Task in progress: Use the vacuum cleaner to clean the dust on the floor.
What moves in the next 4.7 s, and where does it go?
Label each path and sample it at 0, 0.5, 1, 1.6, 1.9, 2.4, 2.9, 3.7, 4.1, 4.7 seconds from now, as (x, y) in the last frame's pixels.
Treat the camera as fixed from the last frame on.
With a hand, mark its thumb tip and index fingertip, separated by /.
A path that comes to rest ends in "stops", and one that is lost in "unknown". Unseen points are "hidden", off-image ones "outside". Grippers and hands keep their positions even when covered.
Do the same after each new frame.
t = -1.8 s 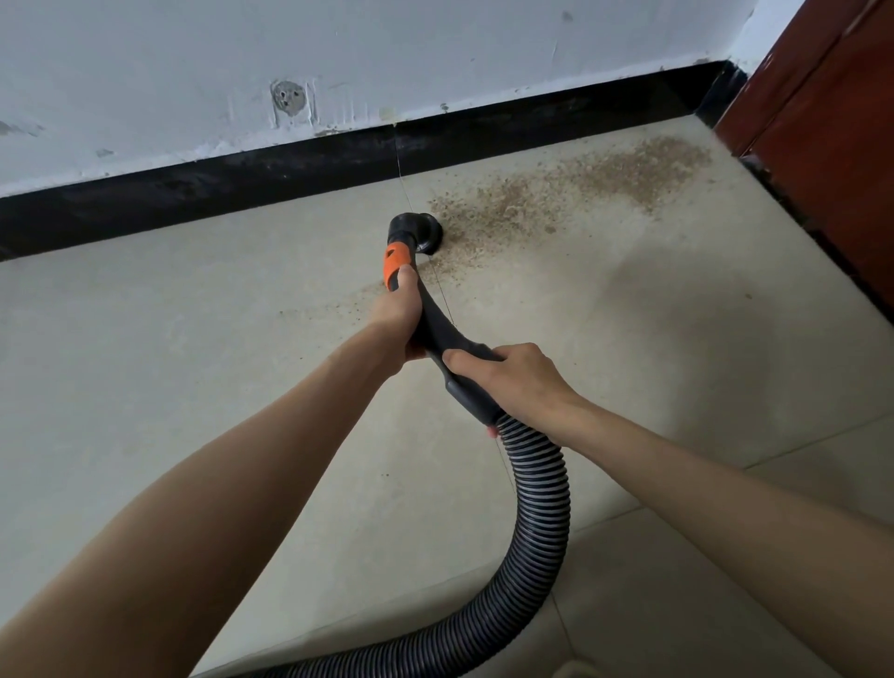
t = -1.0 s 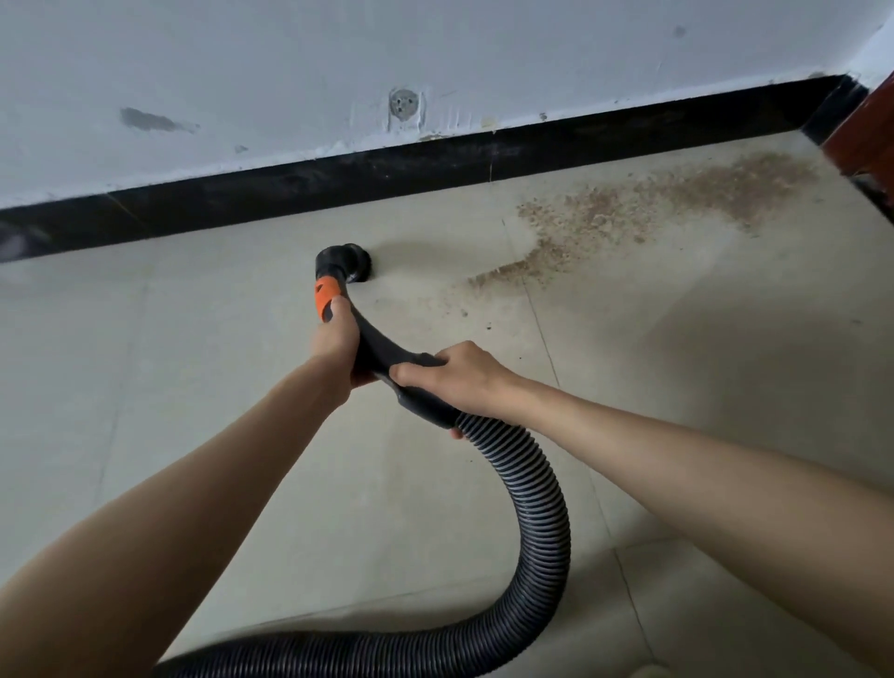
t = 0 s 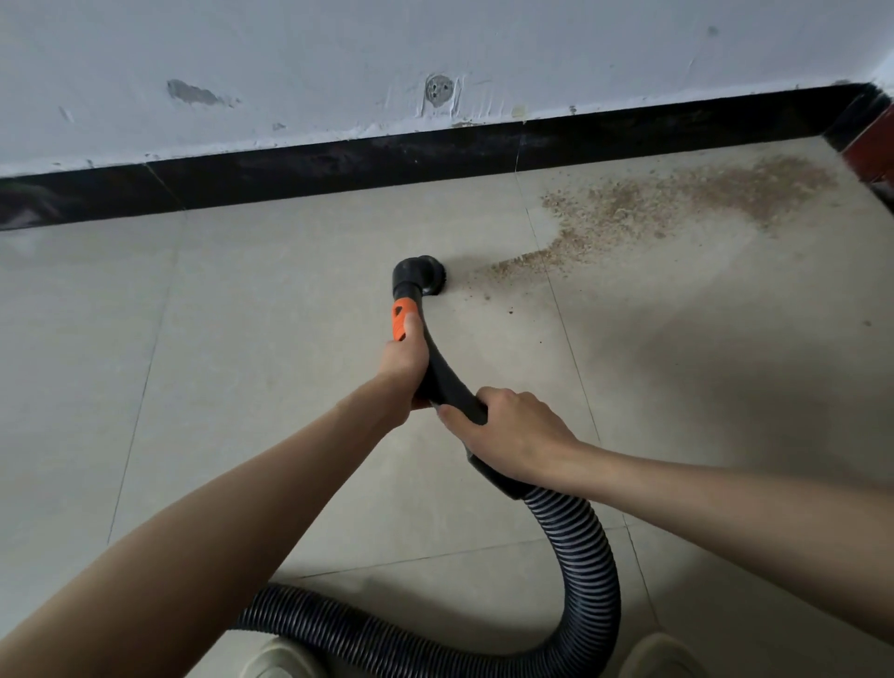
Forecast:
black vacuum hose handle with orange collar and brush head: (437, 369) (358, 376) (384, 418) (399, 440) (436, 432) (434, 470) (463, 425) (504, 340) (546, 325) (579, 279)
left hand: (408, 310)/(422, 351) (333, 323)/(353, 351) (347, 366)/(373, 394) (352, 390)/(380, 416) (398, 373)/(421, 404) (393, 416)/(414, 437) (438, 366)/(461, 405) (483, 290)/(498, 326) (524, 278)/(539, 312) (563, 230)/(572, 271)
right hand: (434, 401)/(470, 428) (365, 410)/(409, 421) (395, 459)/(445, 477) (412, 483)/(464, 499) (432, 477)/(480, 503) (431, 509)/(470, 552) (455, 457)/(491, 501) (502, 359)/(534, 399) (538, 343)/(567, 385) (569, 293)/(585, 334)

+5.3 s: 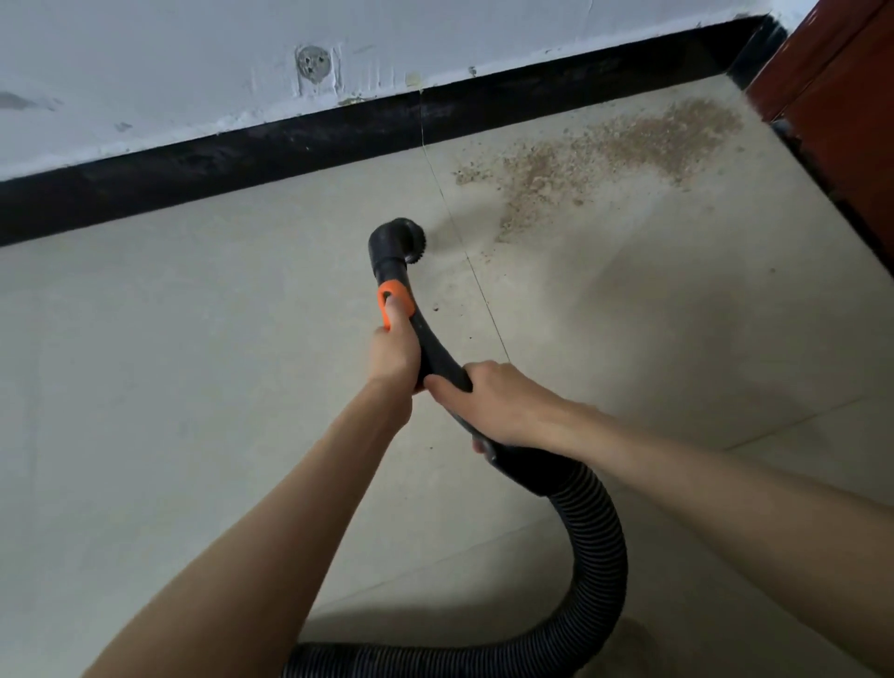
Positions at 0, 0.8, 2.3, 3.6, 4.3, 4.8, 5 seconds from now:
black vacuum hose handle with orange collar and brush head: (430, 350) (481, 357) (452, 418) (522, 610) (389, 410) (425, 312) (463, 296)
left hand: (391, 294)/(420, 328) (450, 307)/(472, 341) (424, 357)/(443, 395) (494, 529)/(503, 570) (365, 345)/(381, 370) (392, 245)/(416, 281) (439, 225)/(460, 268)
right hand: (421, 376)/(458, 413) (472, 384)/(500, 426) (441, 448)/(469, 506) (529, 640)/outside (409, 480)/(463, 516) (439, 358)/(479, 379) (492, 341)/(508, 381)

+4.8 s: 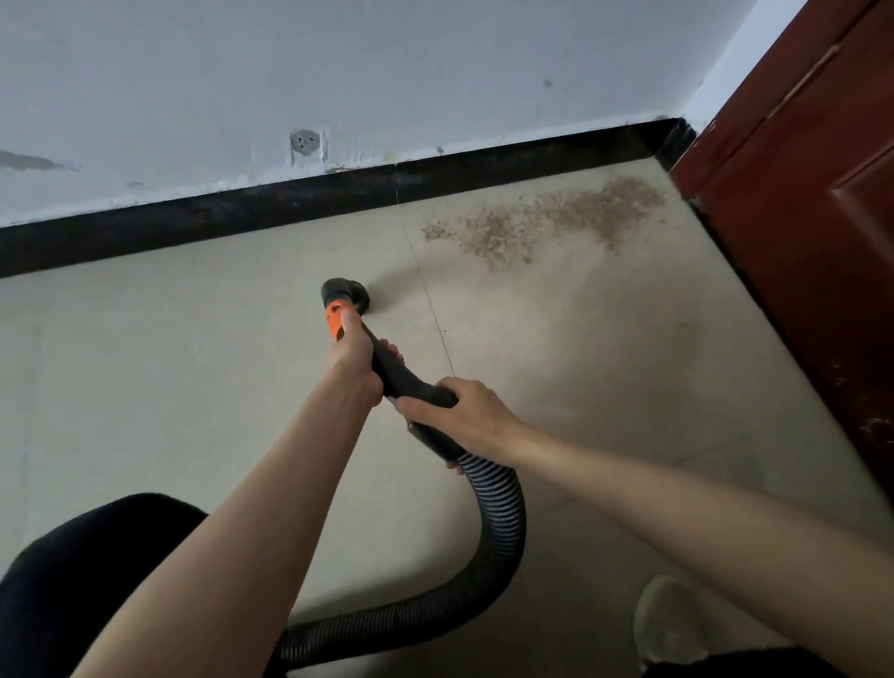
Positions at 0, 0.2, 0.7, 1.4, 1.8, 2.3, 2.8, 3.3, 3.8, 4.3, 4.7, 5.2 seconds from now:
black vacuum hose handle with orange collar and brush head: (386, 361) (417, 348) (458, 388) (463, 452) (476, 461) (490, 419) (457, 365) (454, 376) (480, 420) (506, 431) (466, 440) (461, 484)
left hand: (362, 303)/(381, 332) (401, 289)/(417, 322) (453, 328)/(454, 369) (441, 411)/(464, 433) (461, 421)/(485, 431) (475, 380)/(497, 403) (446, 347)/(463, 374) (442, 353)/(458, 375) (481, 358)/(475, 383) (529, 367)/(517, 392) (511, 387)/(490, 402) (507, 451)/(489, 450)
right hand: (391, 401)/(424, 416) (434, 388)/(449, 418) (469, 449)/(471, 475) (489, 476)/(503, 486) (449, 386)/(455, 396) (464, 358)/(465, 361) (446, 314)/(449, 330) (464, 441)/(470, 438) (499, 480)/(501, 491) (528, 336)/(528, 361) (496, 341)/(490, 362) (510, 395)/(503, 408)

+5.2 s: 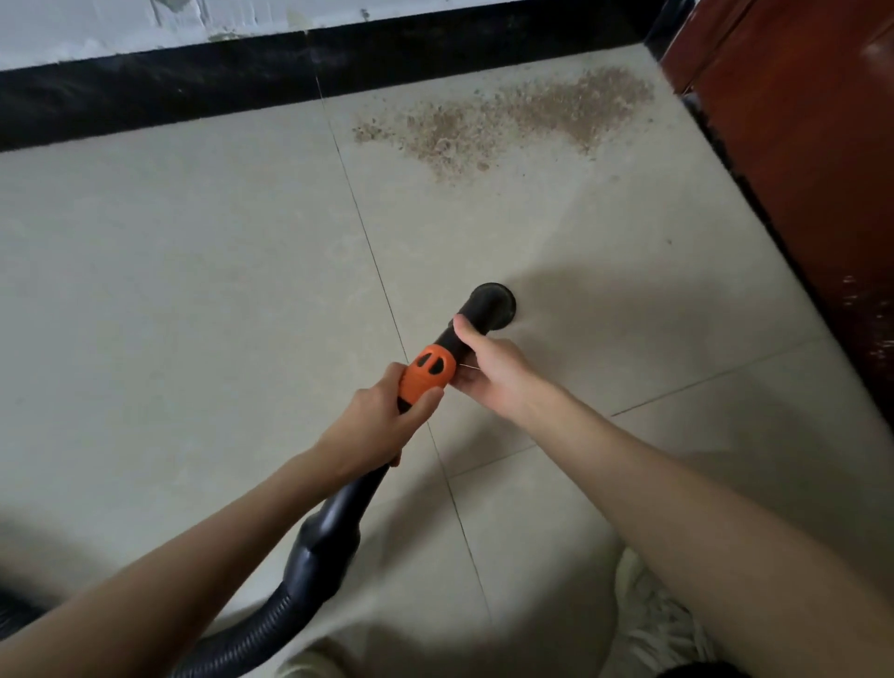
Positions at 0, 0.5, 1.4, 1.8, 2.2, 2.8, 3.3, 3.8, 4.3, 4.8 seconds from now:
black vacuum hose handle with orange collar and brush head: (383, 431) (397, 367) (343, 457) (359, 449) (514, 410) (473, 291) (358, 158) (328, 174) (348, 170) (419, 153)
left hand: (437, 387)/(418, 388) (452, 315)/(424, 322) (386, 455)/(373, 433) (402, 453)/(388, 429) (542, 425)/(514, 405) (494, 289)/(475, 303) (355, 119)/(371, 157) (300, 126)/(330, 176) (330, 150)/(353, 183) (409, 129)/(421, 165)
right hand: (449, 321)/(443, 339) (462, 259)/(459, 278) (426, 391)/(420, 405) (441, 394)/(436, 404) (607, 366)/(594, 376) (534, 262)/(518, 278) (411, 222)/(400, 276) (344, 239)/(376, 259) (382, 245)/(403, 252) (426, 235)/(438, 247)

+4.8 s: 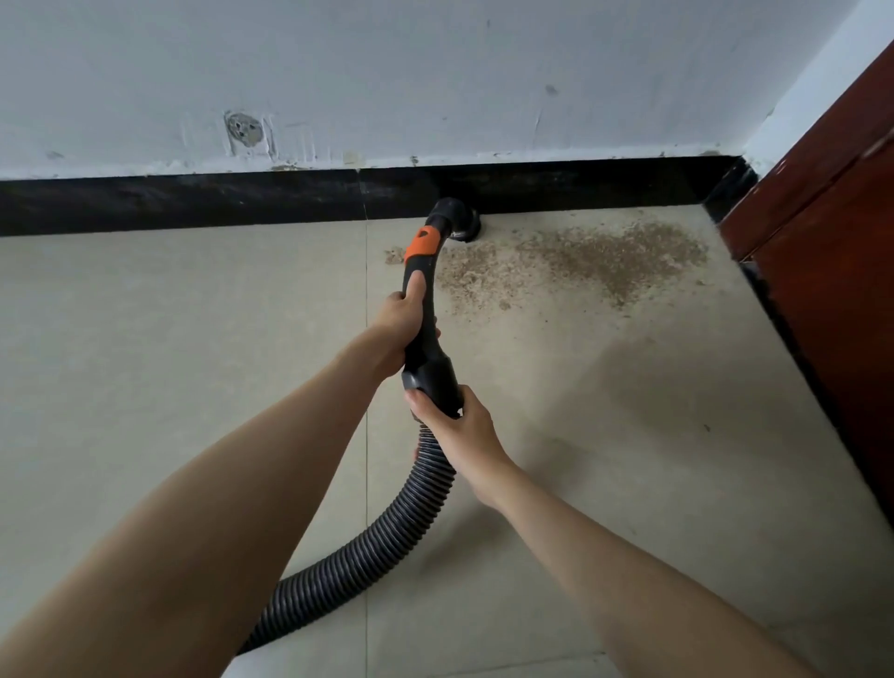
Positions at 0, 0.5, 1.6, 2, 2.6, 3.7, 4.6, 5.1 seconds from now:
black vacuum hose handle with orange collar and brush head: (422, 299) (437, 292) (370, 324) (433, 310) (351, 308) (399, 343) (408, 313) (331, 373)
left hand: (418, 273)/(428, 305) (437, 261)/(445, 295) (372, 290)/(382, 331) (437, 278)/(441, 317) (349, 272)/(364, 312) (402, 311)/(412, 352) (414, 280)/(415, 318) (335, 337)/(347, 379)
right hand: (406, 387)/(423, 396) (413, 378)/(431, 385) (355, 418)/(388, 425) (406, 398)/(432, 410) (329, 412)/(364, 414) (378, 449)/(409, 450) (374, 412)/(399, 417) (305, 496)/(343, 485)

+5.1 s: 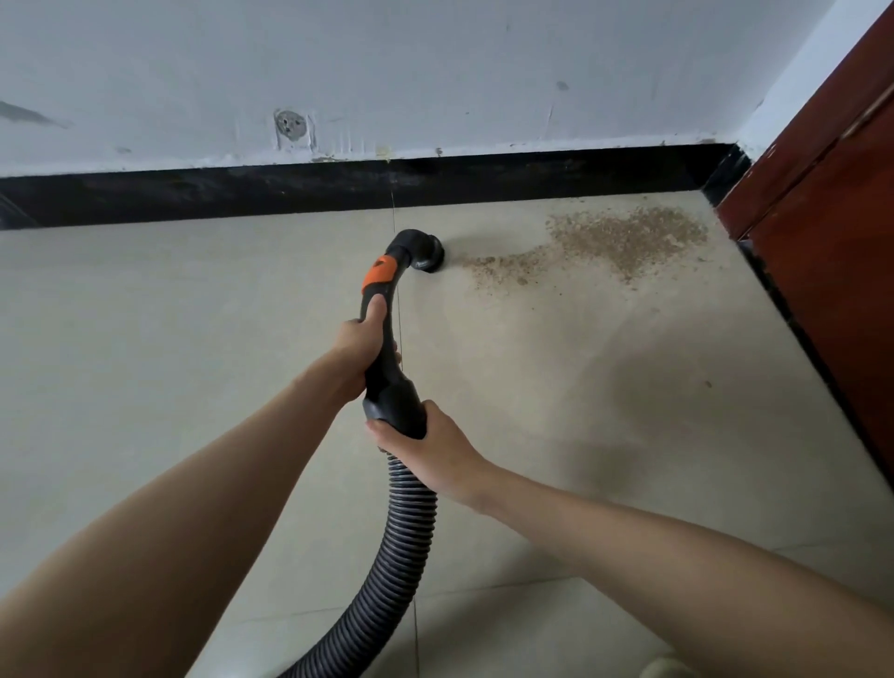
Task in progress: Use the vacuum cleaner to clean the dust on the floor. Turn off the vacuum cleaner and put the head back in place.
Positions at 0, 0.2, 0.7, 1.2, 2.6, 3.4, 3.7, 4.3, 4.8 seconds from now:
black vacuum hose handle with orange collar and brush head: (380, 326) (406, 327) (467, 318) (486, 293) (472, 338) (454, 306) (432, 294) hidden hidden
left hand: (381, 297)/(392, 334) (408, 294)/(415, 334) (470, 290)/(474, 327) (493, 267)/(489, 299) (481, 309)/(481, 341) (470, 284)/(469, 318) (437, 290)/(431, 322) unknown
right hand: (365, 422)/(391, 423) (386, 420)/(413, 421) (441, 406)/(463, 411) (453, 370)/(471, 380) (449, 438)/(442, 446) (497, 255)/(481, 296) (434, 224)/(436, 259) unknown

